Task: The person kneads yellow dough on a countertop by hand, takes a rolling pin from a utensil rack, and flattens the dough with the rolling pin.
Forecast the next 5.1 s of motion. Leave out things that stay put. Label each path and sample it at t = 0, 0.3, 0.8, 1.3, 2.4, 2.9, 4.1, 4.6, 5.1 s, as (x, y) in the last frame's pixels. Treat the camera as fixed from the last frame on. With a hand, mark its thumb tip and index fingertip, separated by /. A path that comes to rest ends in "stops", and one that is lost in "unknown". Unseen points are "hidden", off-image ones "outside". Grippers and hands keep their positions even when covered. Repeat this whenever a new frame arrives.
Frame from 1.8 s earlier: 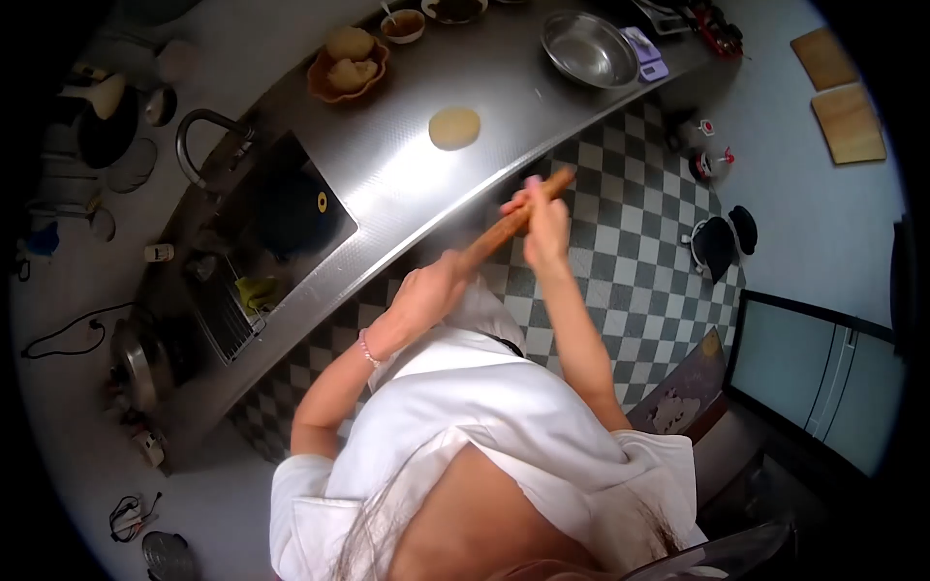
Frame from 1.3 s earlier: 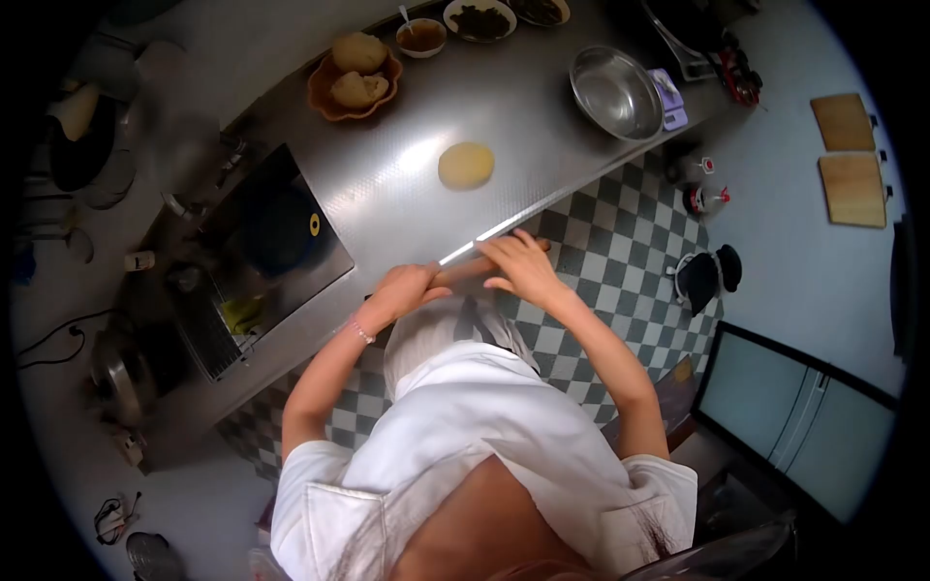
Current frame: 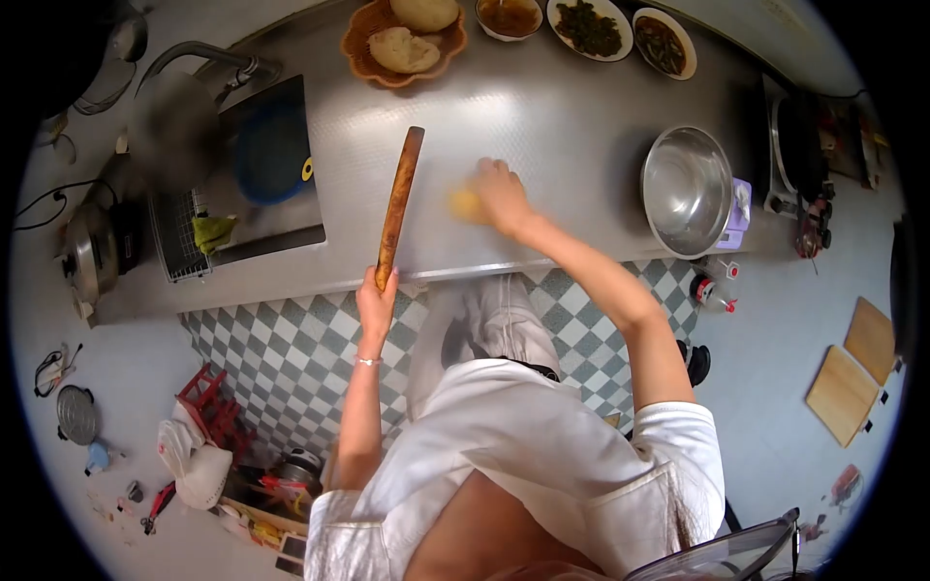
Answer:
wooden rolling pin: (397, 208) (396, 207) (498, 210) (505, 175) (503, 211) (505, 188) (505, 159) (509, 176) (509, 212)
yellow dough: (471, 202) (485, 221) (491, 208) (493, 186) (492, 210) (494, 200) (494, 189) (495, 195) (495, 201)
left hand: (395, 269)/(384, 275) (390, 268)/(378, 273) (465, 219)/(447, 211) (457, 140)/(446, 109) (460, 204)/(445, 169) (461, 166)/(439, 136) (460, 124)/(447, 97) (466, 159)/(447, 131) (458, 182)/(439, 160)
right hand: (470, 212)/(469, 177) (487, 215)/(500, 196) (525, 191)/(528, 192) (525, 146)/(544, 124) (519, 214)/(543, 182) (527, 164)/(549, 138) (521, 116)/(549, 92) (533, 146)/(555, 124) (538, 180)/(551, 162)

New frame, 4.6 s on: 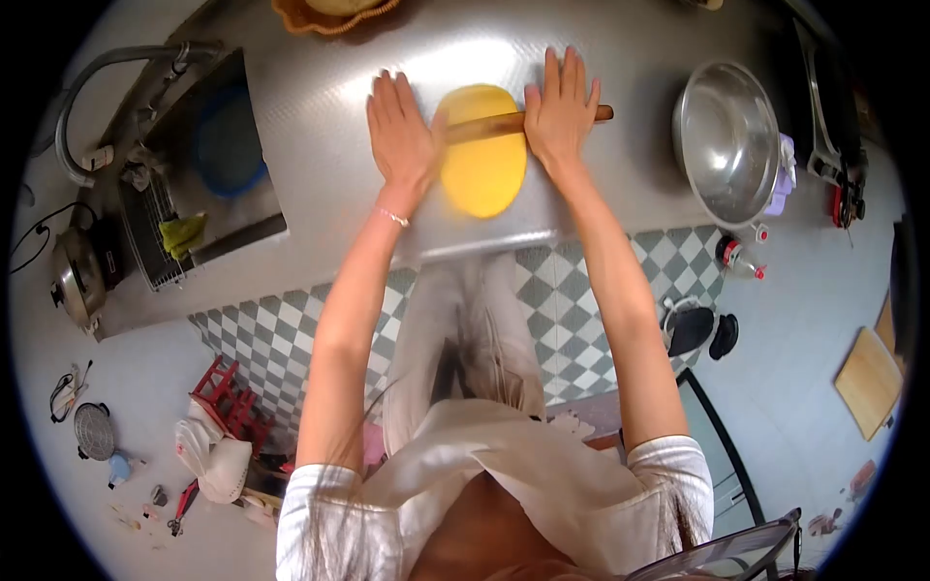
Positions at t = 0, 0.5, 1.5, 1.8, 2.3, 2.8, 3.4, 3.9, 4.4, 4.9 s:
wooden rolling pin: (498, 125) (502, 172) (498, 166) (497, 159) (499, 106) (508, 132) (545, 280) (596, 300) (625, 235) (480, 169)
yellow dough: (481, 151) (482, 158) (479, 153) (480, 154) (478, 142) (480, 144) (480, 153) (490, 172) (504, 167) (460, 147)
left hand: (436, 107)/(405, 75) (429, 138)/(401, 113) (432, 155)/(412, 117) (429, 127)/(415, 91) (432, 72)/(407, 34) (447, 130)/(424, 89) (468, 118)/(450, 84) (473, 150)/(468, 133) (453, 182)/(447, 165) (362, 183)/(343, 160)
right hand: (528, 84)/(555, 52) (539, 128)/(554, 103) (520, 145)/(537, 103) (521, 140)/(540, 99) (522, 67)/(544, 31) (529, 108)/(547, 72) (597, 291)/(597, 276) (603, 346)/(616, 335) (629, 300)/(641, 285) (524, 165)/(516, 141)

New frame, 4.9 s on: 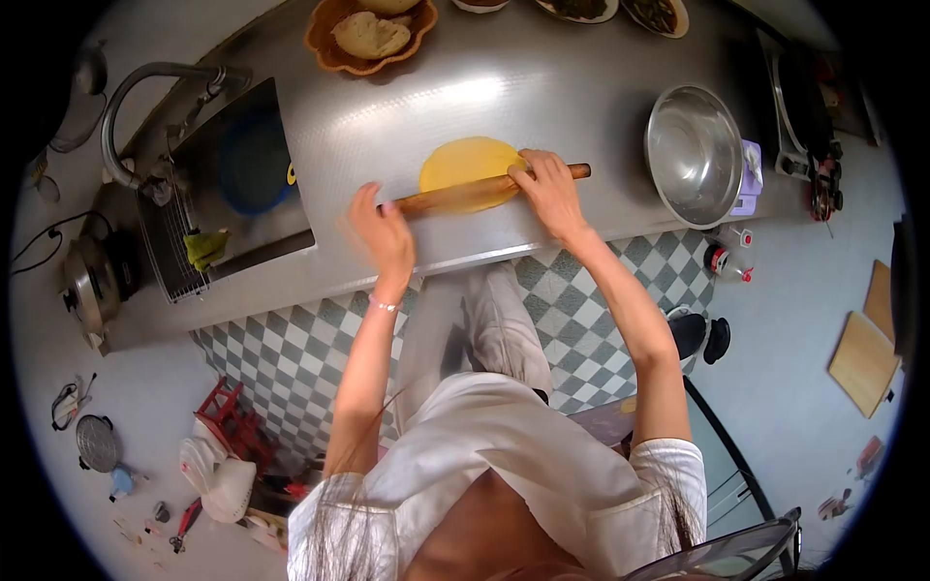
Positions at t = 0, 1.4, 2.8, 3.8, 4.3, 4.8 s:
wooden rolling pin: (487, 190) (484, 166) (470, 128) (494, 204) (558, 216) (602, 220)
left hand: (393, 202)/(377, 182) (427, 163)/(393, 138) (401, 109)/(368, 94) (440, 202)/(417, 177) (435, 168)/(403, 169) (438, 167)/(429, 171)
right hand: (521, 186)/(515, 167) (508, 144)/(528, 106) (489, 72)/(508, 39) (529, 175)/(540, 148) (593, 264)/(606, 251) (600, 283)/(607, 275)

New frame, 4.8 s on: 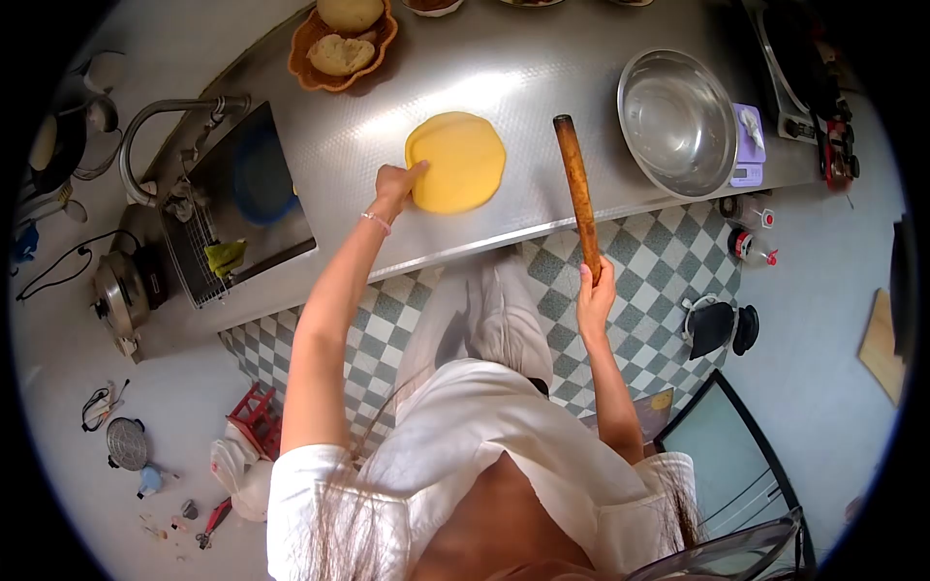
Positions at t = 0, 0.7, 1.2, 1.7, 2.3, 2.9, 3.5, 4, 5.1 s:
wooden rolling pin: (581, 200) (589, 184) (497, 183) (478, 169) (479, 186) (466, 217) (458, 225) (469, 191) (484, 148)
yellow dough: (456, 161) (474, 153) (468, 179) (470, 172) (471, 173) (470, 181) (466, 186) (469, 179) (474, 170)
left hand: (420, 165)/(414, 171) (453, 160)/(454, 154) (394, 223)/(401, 218) (427, 120)/(421, 95) (430, 160)/(425, 130) (439, 188)/(433, 154) (414, 214)/(415, 184) (428, 169)/(428, 136) (439, 123)/(434, 93)
right hand: (584, 265)/(593, 257) (594, 252)/(602, 243) (544, 228)/(557, 211) (517, 150)/(543, 124) (514, 187)/(530, 161) (511, 212)/(528, 190) (493, 244)/(504, 223) (511, 185)/(535, 161) (537, 143)/(555, 117)

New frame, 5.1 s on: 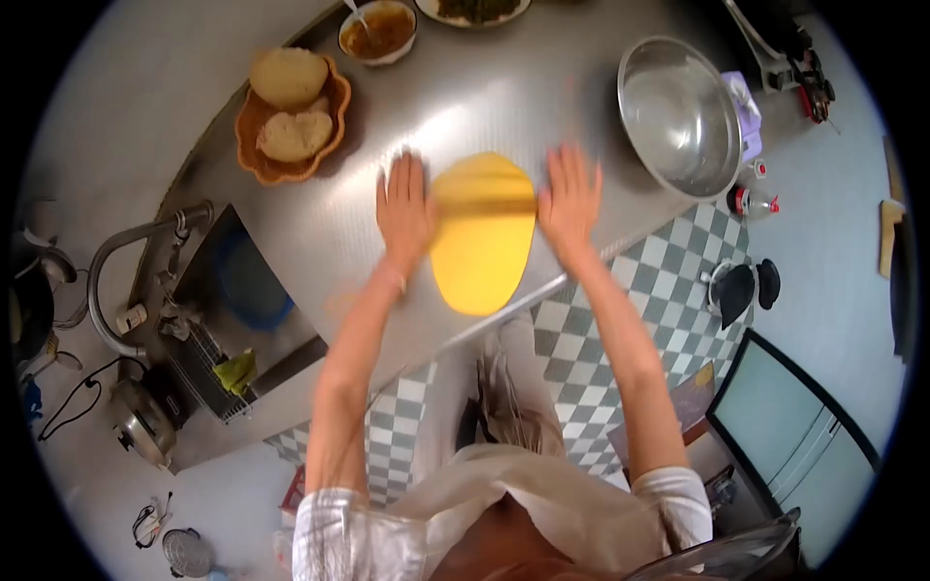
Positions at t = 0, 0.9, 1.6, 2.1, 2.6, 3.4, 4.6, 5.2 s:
wooden rolling pin: (488, 206) (485, 153) (497, 188) (482, 187) (458, 168) (466, 179) (494, 230) (510, 188)
yellow dough: (482, 232) (481, 220) (481, 220) (481, 220) (478, 213) (471, 211) (478, 218) (480, 214)
left hand: (430, 190)/(414, 156) (434, 144)/(423, 108) (435, 218)/(429, 195) (468, 259)/(443, 243) (422, 221)/(382, 216) (450, 230)/(410, 222) (440, 228)/(442, 205) (502, 131)/(527, 107)
right hand: (544, 186)/(558, 151) (524, 127)/(541, 90) (554, 186)/(548, 164) (510, 141)/(491, 124) (418, 100)/(405, 74) (438, 112)/(419, 76) (527, 251)/(542, 229) (493, 225)/(540, 206)

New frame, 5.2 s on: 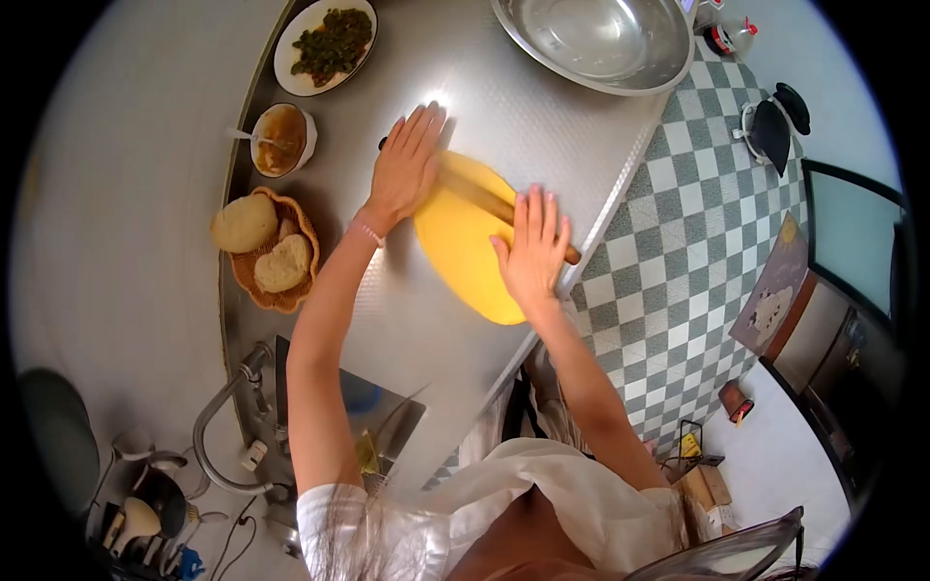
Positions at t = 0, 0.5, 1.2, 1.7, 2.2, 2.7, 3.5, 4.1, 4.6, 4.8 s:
wooden rolling pin: (481, 196) (494, 174) (503, 156) (500, 226) (528, 198) (487, 248) (520, 292) (526, 315) (522, 326) (501, 313)
yellow dough: (469, 237) (476, 240) (478, 235) (485, 244) (488, 245) (479, 243) stops
left hand: (436, 152)/(442, 114) (465, 108)/(469, 69) (481, 88)/(476, 69) (484, 172)/(496, 137) (540, 123)/(538, 79) (442, 268)/(438, 245) (489, 331)/(465, 311) (485, 352)/(475, 341) (542, 371)/(527, 374) (532, 363)/(517, 365)
right hand: (492, 234)/(522, 192) (514, 196)/(555, 150) (545, 198)/(556, 178) (525, 266)/(559, 232) (564, 218)/(606, 184) (556, 250)/(549, 230) (561, 265)/(550, 235) (583, 285)/(566, 281) (520, 279)/(500, 286) (495, 270)/(475, 281)

